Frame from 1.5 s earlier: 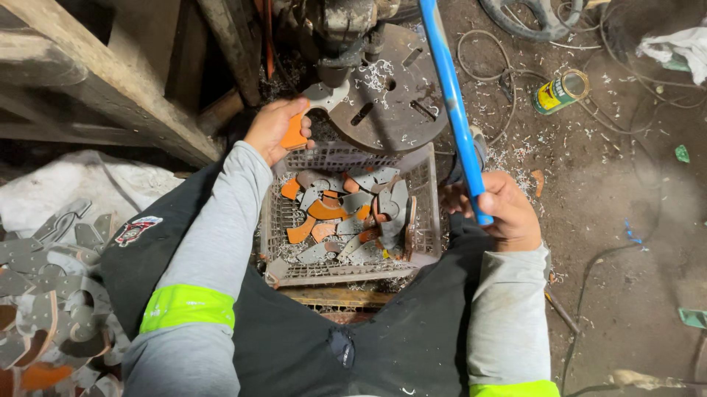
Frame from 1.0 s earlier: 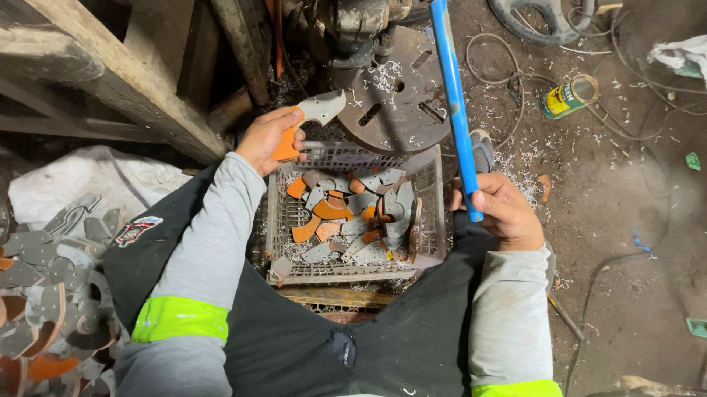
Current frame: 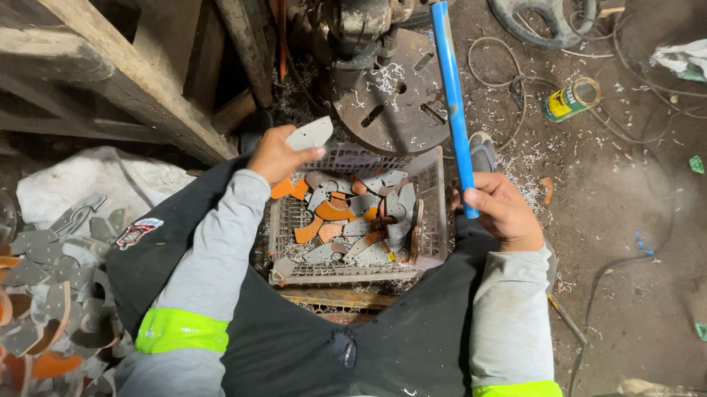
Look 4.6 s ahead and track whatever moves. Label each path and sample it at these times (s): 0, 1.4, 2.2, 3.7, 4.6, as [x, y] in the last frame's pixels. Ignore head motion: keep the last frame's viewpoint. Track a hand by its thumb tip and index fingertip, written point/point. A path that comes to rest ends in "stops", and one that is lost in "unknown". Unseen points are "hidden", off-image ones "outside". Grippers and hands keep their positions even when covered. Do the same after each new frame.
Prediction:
grey and orange curved piece: [298, 149] [338, 175] hidden hidden hidden
grey and orange curved piece: [308, 229] [308, 229] [308, 229] [358, 144] [340, 113]
left hand: [317, 152]/[308, 144] [368, 200]/[352, 158] [73, 218]/[49, 205] [355, 167]/[352, 145] [333, 134]/[332, 113]

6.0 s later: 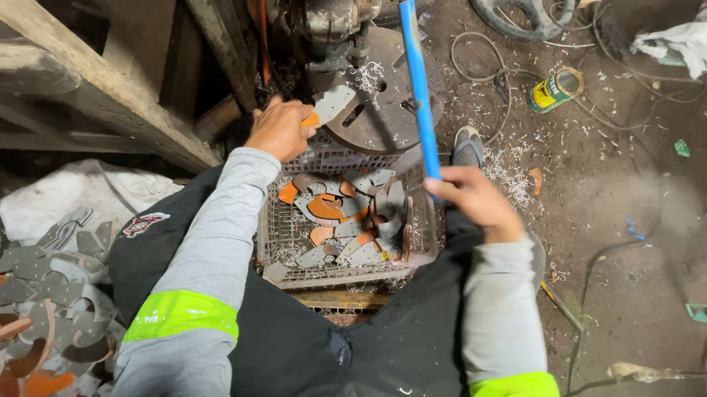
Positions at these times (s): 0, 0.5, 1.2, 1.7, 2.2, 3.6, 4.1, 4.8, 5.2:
blue press lever handle: [421, 97] [428, 104] [424, 100] [434, 103] [423, 99] [432, 107] [428, 103] [434, 104] [434, 104]
grey and orange curved piece: [319, 114] [318, 113] [320, 113] [314, 111] [311, 109] [307, 112] [297, 121] stops
left hand: [311, 134]/[311, 119] [310, 134]/[312, 119] [312, 135]/[311, 122] [308, 131]/[308, 117] [304, 125]/[307, 113] [300, 131]/[300, 116] [291, 142]/[290, 126] stops
right hand: [425, 184]/[425, 186] [448, 188]/[438, 193] [431, 187]/[430, 195] [467, 195]/[449, 199] [427, 182]/[425, 187] [467, 201]/[451, 204] [456, 191]/[437, 191] [454, 193]/[443, 200] [451, 192]/[444, 198]

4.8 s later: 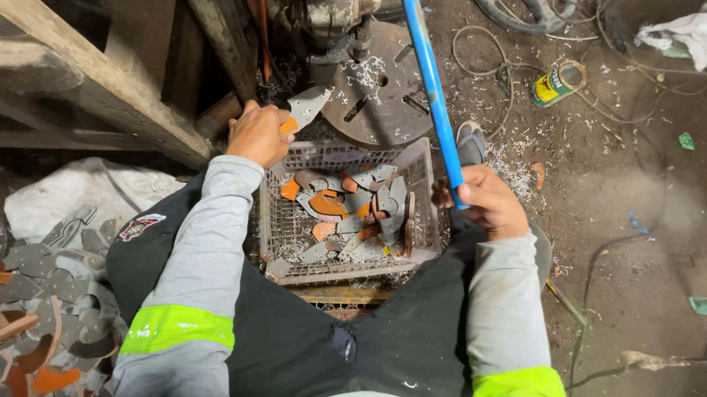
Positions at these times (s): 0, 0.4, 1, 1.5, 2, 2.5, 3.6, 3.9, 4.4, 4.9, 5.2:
blue press lever handle: [435, 99] [436, 99] [439, 101] [431, 98] [424, 100] [430, 96] [424, 94] [434, 101] [432, 100] [422, 89] [441, 102]
grey and orange curved piece: [296, 117] [296, 117] [297, 119] [311, 146] [312, 126] [313, 107] [305, 102] [300, 104] [291, 119] [292, 118] [285, 125]
left hand: [289, 140]/[289, 119] [288, 140]/[287, 119] [289, 141]/[288, 120] [311, 179]/[316, 163] [309, 127]/[319, 124] [305, 110]/[312, 111] [298, 98]/[303, 105] [296, 103]/[303, 108] [285, 120]/[293, 122] [285, 118]/[294, 119] [277, 130]/[287, 130]
right hand: [456, 189]/[444, 197] [452, 188]/[445, 195] [476, 192]/[461, 200] [452, 188]/[443, 192] [449, 191]/[439, 190] [436, 187]/[427, 184] [427, 179]/[429, 190] [464, 194]/[448, 211] [459, 182]/[440, 196] [427, 168]/[425, 178] [472, 190]/[464, 206]

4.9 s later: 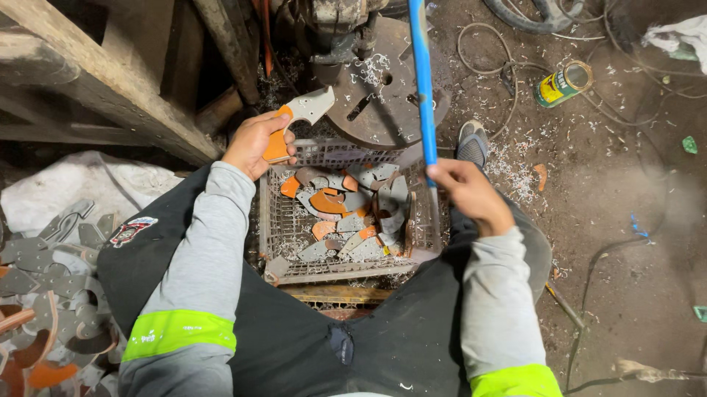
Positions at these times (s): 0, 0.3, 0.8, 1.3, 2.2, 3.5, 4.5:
blue press lever handle: [424, 88] [444, 103] [435, 99] [438, 100] [447, 107] [437, 102] [439, 98]
grey and orange curved piece: [292, 117] [285, 123] [289, 159] [295, 159] [53, 344] stops
grey and orange curved piece: hidden hidden hidden hidden hidden [376, 252] [324, 112]
left hand: [285, 116]/[294, 117] [277, 128]/[287, 128] [287, 123]/[286, 152] [299, 134]/[305, 155] [315, 218]/[319, 218] [374, 251]/[389, 235] [320, 135]/[318, 117]
right hand: [428, 169]/[426, 179] [473, 192]/[464, 208] [459, 189]/[447, 194] [465, 190]/[443, 188] [468, 187]/[447, 187] [461, 187]/[441, 189] [464, 184]/[442, 184]

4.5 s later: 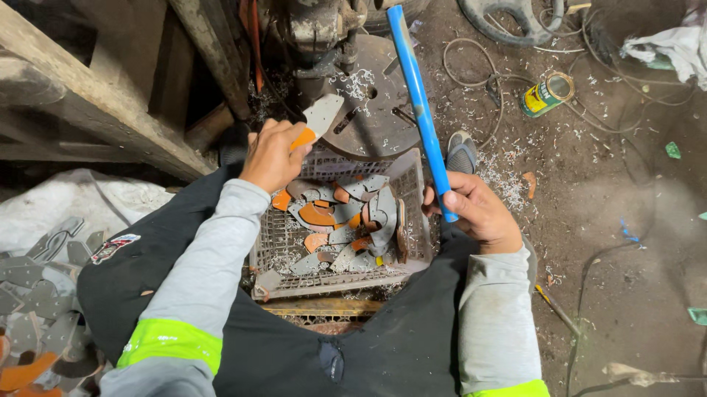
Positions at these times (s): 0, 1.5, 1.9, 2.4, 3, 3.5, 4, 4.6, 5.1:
grey and orange curved piece: [310, 128] [308, 123] [305, 119] [303, 117] [304, 120] [303, 119] [289, 133] stops
left hand: [307, 150]/[305, 133] [303, 142]/[301, 128] [298, 137]/[295, 124] [296, 135]/[297, 120] [294, 135]/[297, 122] [294, 136]/[298, 121] [283, 156]/[281, 134] stops
right hand: [450, 199]/[429, 198] [463, 203]/[450, 211] [443, 199]/[429, 202] [437, 198]/[427, 205] [442, 199]/[438, 212] [436, 209]/[433, 213] [445, 210]/[432, 204] [429, 205]/[424, 206] [442, 205]/[435, 211]

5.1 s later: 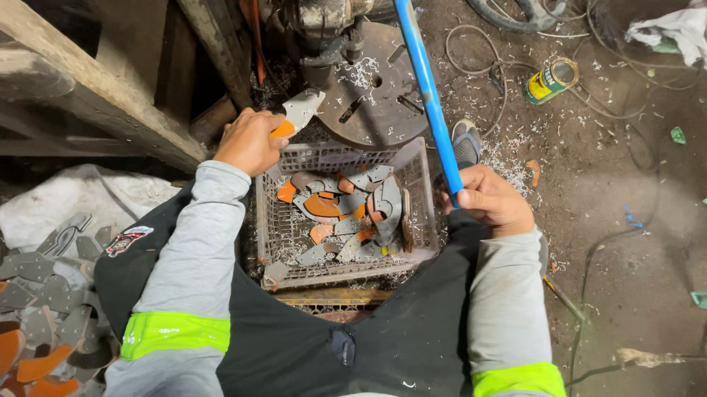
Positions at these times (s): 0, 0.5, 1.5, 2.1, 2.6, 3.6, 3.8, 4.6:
blue press lever handle: [429, 99] [435, 101] [428, 100] [428, 100] [417, 94] [425, 99] [411, 90] [430, 99]
grey and orange curved piece: [292, 121] [292, 121] [307, 110] [306, 111] [305, 111] [300, 103] [300, 102] [288, 120]
left hand: [286, 144]/[285, 124] [288, 143]/[286, 126] [292, 103]/[304, 109] [292, 104]/[305, 109] [292, 102]/[304, 108] [286, 95]/[296, 105] [286, 95]/[295, 104] [291, 114]/[292, 121]
right hand: [445, 191]/[438, 198] [468, 198]/[458, 205] [461, 199]/[441, 196] [458, 198]/[438, 196] [424, 185]/[422, 189] [445, 199]/[433, 198] [415, 179]/[415, 183] [447, 182]/[427, 189]

